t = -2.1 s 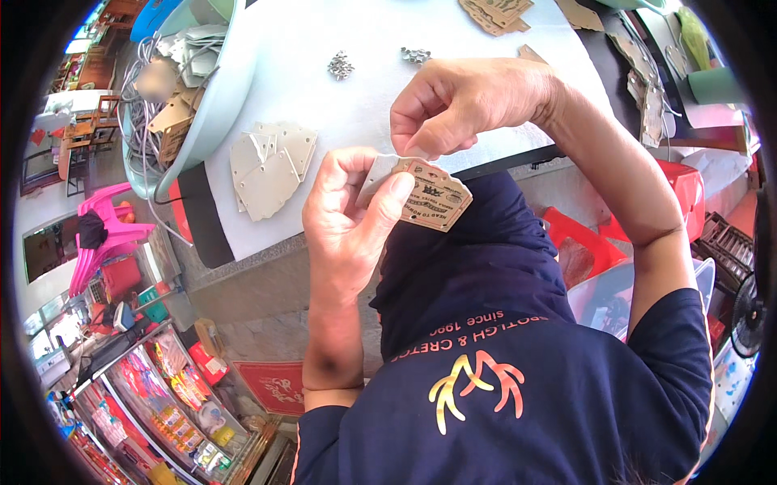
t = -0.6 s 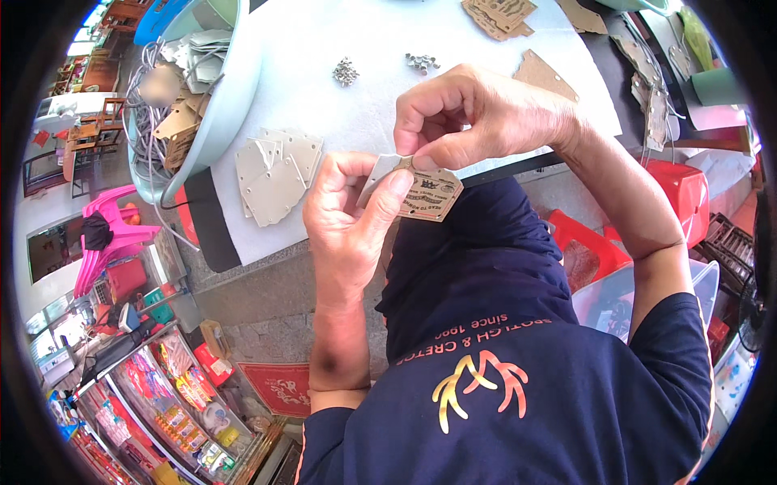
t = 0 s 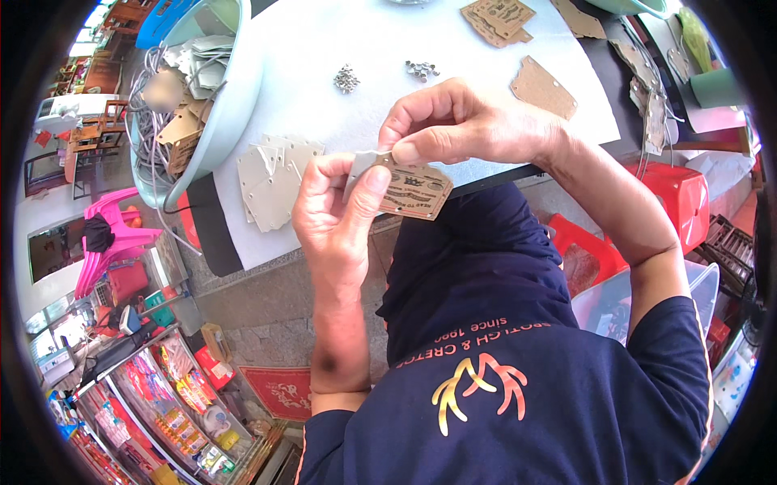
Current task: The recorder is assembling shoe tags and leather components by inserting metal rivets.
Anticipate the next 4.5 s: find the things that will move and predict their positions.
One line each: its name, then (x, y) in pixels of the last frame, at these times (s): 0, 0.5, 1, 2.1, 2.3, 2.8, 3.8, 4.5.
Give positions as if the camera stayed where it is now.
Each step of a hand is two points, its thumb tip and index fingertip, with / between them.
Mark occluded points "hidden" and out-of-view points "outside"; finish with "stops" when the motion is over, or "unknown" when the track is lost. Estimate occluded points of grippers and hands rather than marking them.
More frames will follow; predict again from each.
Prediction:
brown printed leather tag with grey backing: (401, 187) (386, 181) (377, 180) (356, 175) stops
left hand: (381, 173)/(367, 166) (345, 170)/(341, 147) (342, 172)/(342, 146) (350, 185)/(343, 148) (350, 185)/(341, 149) (352, 185)/(343, 148) (352, 184)/(346, 151) (349, 186)/(344, 155)
right hand: (405, 165)/(397, 167) (423, 177)/(421, 182) (413, 174)/(411, 184) (376, 69)/(381, 60) (369, 74)/(377, 66) (384, 68)/(388, 60) (368, 73)/(376, 64) (397, 81)/(396, 76)

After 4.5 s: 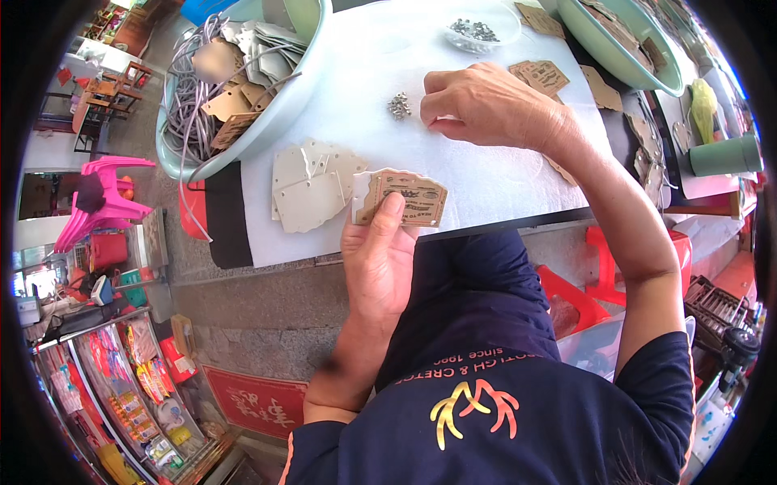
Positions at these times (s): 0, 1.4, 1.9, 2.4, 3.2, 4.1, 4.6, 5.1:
brown printed leather tag with grey backing: (399, 198) (398, 198) (402, 196) (401, 195) (418, 206) (418, 209) (414, 205) (408, 202)
left hand: (391, 206)/(390, 176) (391, 207)/(385, 175) (396, 203)/(390, 176) (393, 199)/(388, 170) (413, 203)/(410, 170) (414, 213)/(408, 175) (410, 211)/(402, 172) (406, 206)/(398, 168)
right hand: (443, 120)/(443, 115) (436, 122)/(440, 117) (433, 120)/(449, 113) (436, 124)/(445, 118) (448, 190)/(447, 194) (452, 191)/(449, 199) (452, 191)/(445, 197) (449, 199)/(435, 191)

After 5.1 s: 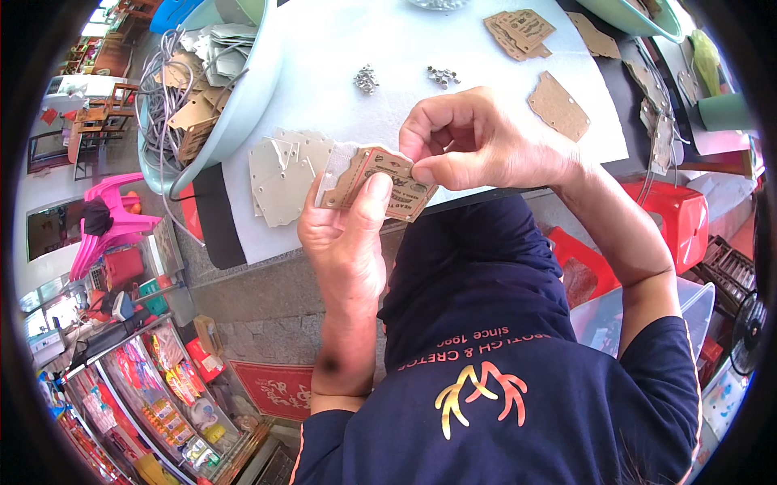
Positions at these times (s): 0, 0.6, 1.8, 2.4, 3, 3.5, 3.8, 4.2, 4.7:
brown printed leather tag with grey backing: (379, 181) (375, 167) (362, 178) (363, 180) (363, 178) (362, 175) (360, 172) (337, 168) (348, 169)
left hand: (376, 186)/(363, 146) (378, 169)/(377, 138) (372, 176)/(370, 150) (373, 179)/(370, 153) (373, 179)/(368, 150) (366, 173)/(360, 146) (362, 166)/(356, 140) (338, 161)/(326, 136) (347, 163)/(344, 135)
right hand: (424, 171)/(411, 164) (414, 159)/(411, 159) (388, 75)/(397, 69) (404, 65)/(411, 56) (397, 83)/(407, 77) (416, 92)/(425, 85) (411, 89)/(421, 85) (407, 157)/(413, 154) (412, 178)/(410, 184)

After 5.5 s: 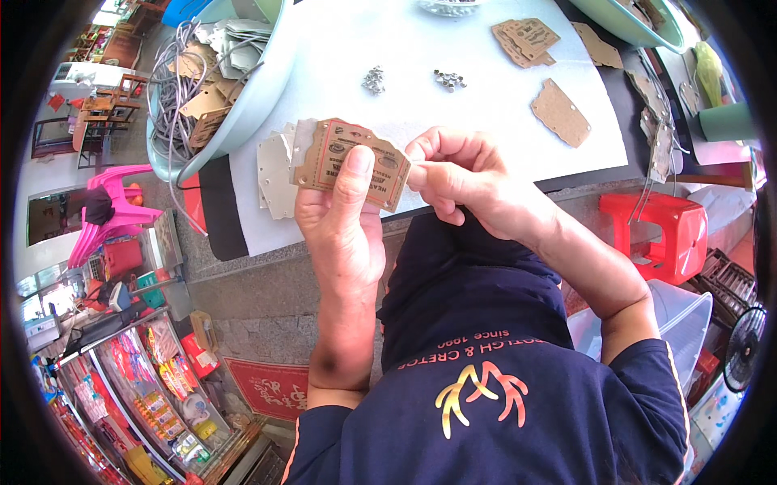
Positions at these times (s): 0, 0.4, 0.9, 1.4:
right hand: (417, 171)/(412, 177) (414, 182)/(407, 174) (415, 173)/(411, 172) (420, 151)/(410, 163)

